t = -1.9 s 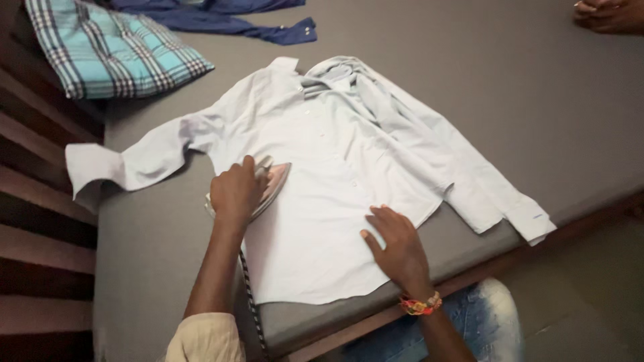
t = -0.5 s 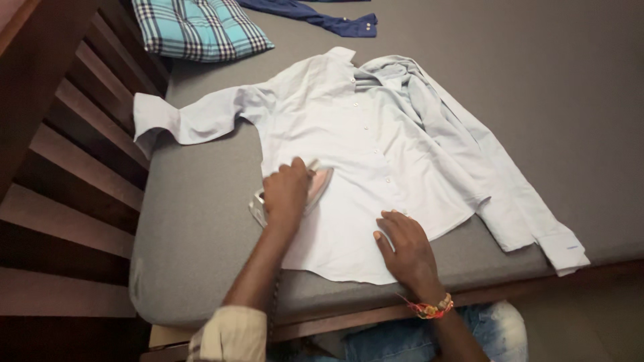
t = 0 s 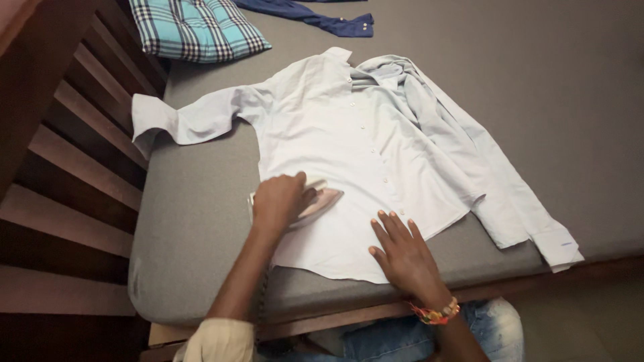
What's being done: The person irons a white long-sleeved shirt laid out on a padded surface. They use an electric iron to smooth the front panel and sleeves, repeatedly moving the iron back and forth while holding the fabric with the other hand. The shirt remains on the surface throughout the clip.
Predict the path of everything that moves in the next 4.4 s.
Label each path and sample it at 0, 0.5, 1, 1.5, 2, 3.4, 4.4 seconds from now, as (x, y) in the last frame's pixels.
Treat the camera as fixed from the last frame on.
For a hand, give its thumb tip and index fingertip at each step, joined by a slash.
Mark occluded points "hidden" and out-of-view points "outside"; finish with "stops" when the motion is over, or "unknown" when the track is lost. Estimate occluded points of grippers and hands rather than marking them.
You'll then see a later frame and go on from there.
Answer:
electric clothes iron: (299, 206) (306, 241) (292, 200) (283, 175) (294, 161) (344, 177) (357, 196)
left hand: (317, 193)/(297, 190) (321, 220)/(309, 212) (294, 171)/(281, 161) (284, 140)/(265, 138) (290, 130)/(277, 125) (358, 145)/(353, 139) (370, 166)/(361, 153)
right hand: (372, 248)/(375, 221) (381, 269)/(387, 237) (331, 284)/(329, 258) (331, 300)/(333, 259) (330, 298)/(332, 257) (372, 241)/(374, 220) (389, 229)/(403, 202)

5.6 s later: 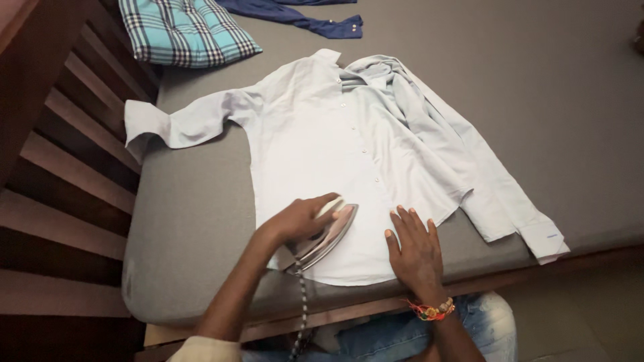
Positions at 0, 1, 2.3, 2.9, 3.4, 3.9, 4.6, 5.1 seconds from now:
electric clothes iron: (318, 234) (303, 253) (301, 267) (251, 241) (288, 230) (304, 254) (297, 201) (319, 226)
left hand: (339, 215)/(338, 196) (338, 253)/(304, 249) (326, 243)/(299, 258) (274, 220)/(248, 237) (317, 211)/(290, 217) (339, 242)/(305, 244) (326, 175)/(297, 191) (351, 209)/(320, 221)
right hand: (388, 233)/(394, 213) (422, 221)/(408, 214) (410, 232)/(407, 223) (386, 243)/(393, 249) (387, 242)/(394, 248) (395, 248)/(401, 253) (400, 250)/(405, 255) (407, 249)/(408, 245)

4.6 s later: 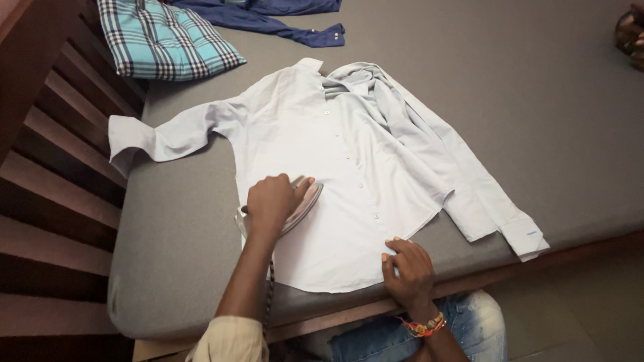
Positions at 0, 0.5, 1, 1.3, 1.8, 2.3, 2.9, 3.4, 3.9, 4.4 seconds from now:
electric clothes iron: (284, 208) (305, 232) (331, 270) (305, 231) (255, 195) (291, 198) (331, 197) (325, 207) (330, 218) (340, 218)
left hand: (312, 182)/(284, 198) (337, 214)/(307, 227) (370, 256)/(337, 255) (334, 212)/(304, 217) (265, 160)/(246, 166) (310, 167)/(289, 183) (360, 169)/(335, 180) (353, 179)/(328, 191) (364, 196)/(335, 206) (372, 193)/(346, 205)
right hand: (386, 252)/(391, 258) (393, 252)/(394, 248) (389, 216)/(382, 207) (364, 220)/(362, 211) (362, 224)/(360, 218) (366, 222)/(362, 217) (369, 223)/(366, 216) (377, 226)/(376, 208) (375, 225)/(378, 209) (395, 225)/(405, 209)

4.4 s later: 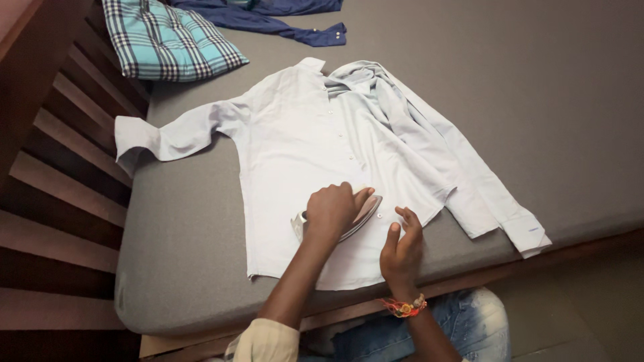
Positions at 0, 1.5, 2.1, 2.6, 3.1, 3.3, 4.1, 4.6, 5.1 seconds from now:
electric clothes iron: (340, 216) (339, 262) (245, 258) (266, 267) (329, 268) (363, 267) (296, 258) (252, 268) (262, 242)
left hand: (373, 191)/(346, 203) (377, 246)/(344, 254) (269, 236)/(243, 253) (292, 258)/(264, 264) (367, 261)/(333, 269) (411, 267)/(378, 269) (327, 234)/(297, 249) (263, 233)/(253, 241) (266, 197)/(268, 214)
right hand: (395, 224)/(406, 208) (433, 219)/(414, 218) (370, 241)/(375, 230) (395, 230)/(391, 226) (441, 220)/(428, 222) (459, 215)/(435, 218) (437, 217)/(419, 220) (344, 240)/(346, 226) (318, 257)/(322, 228)

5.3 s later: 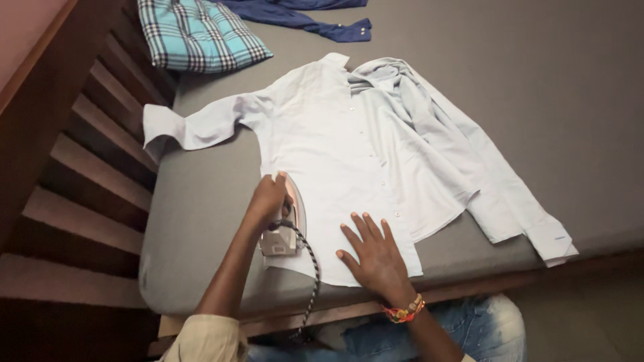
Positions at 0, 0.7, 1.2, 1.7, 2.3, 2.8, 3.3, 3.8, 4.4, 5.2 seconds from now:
electric clothes iron: (283, 215) (263, 170) (264, 171) (288, 194) (323, 207) (298, 171) (319, 142) (342, 154) (355, 242) (321, 188)
left hand: (282, 171)/(285, 192) (251, 129)/(255, 145) (256, 130)/(260, 151) (284, 152)/(287, 164) (290, 176)/(289, 174) (288, 203)/(276, 186) (291, 205)/(273, 188) (290, 206)/(272, 189) (289, 207)/(269, 188) (296, 204)/(289, 185)
right hand: (339, 252)/(344, 225) (341, 252)/(344, 234) (463, 220)/(414, 233) (415, 213)/(396, 217) (324, 217)/(327, 189) (291, 167)/(294, 153) (321, 132)/(320, 121) (339, 148)/(340, 133) (364, 250)/(359, 225) (320, 183)/(322, 169)

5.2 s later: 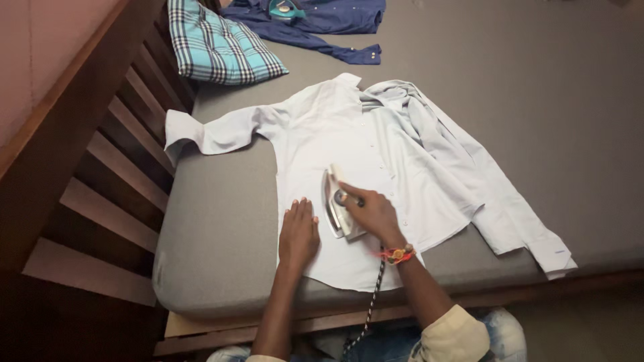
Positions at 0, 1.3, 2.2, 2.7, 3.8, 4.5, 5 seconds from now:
electric clothes iron: (342, 204) (334, 267) (347, 204) (384, 256) (397, 259) (341, 221) (347, 226)
left hand: (315, 218)/(308, 200) (296, 205)/(292, 190) (296, 210)/(292, 194) (320, 215)/(302, 198) (329, 225)/(309, 203) (322, 226)/(310, 201) (319, 229)/(309, 204)
right hand: (343, 199)/(344, 186) (338, 270)/(329, 251) (348, 198)/(347, 185) (390, 258)/(386, 238) (416, 260)/(406, 231) (341, 207)/(349, 202) (340, 209)/(347, 204)

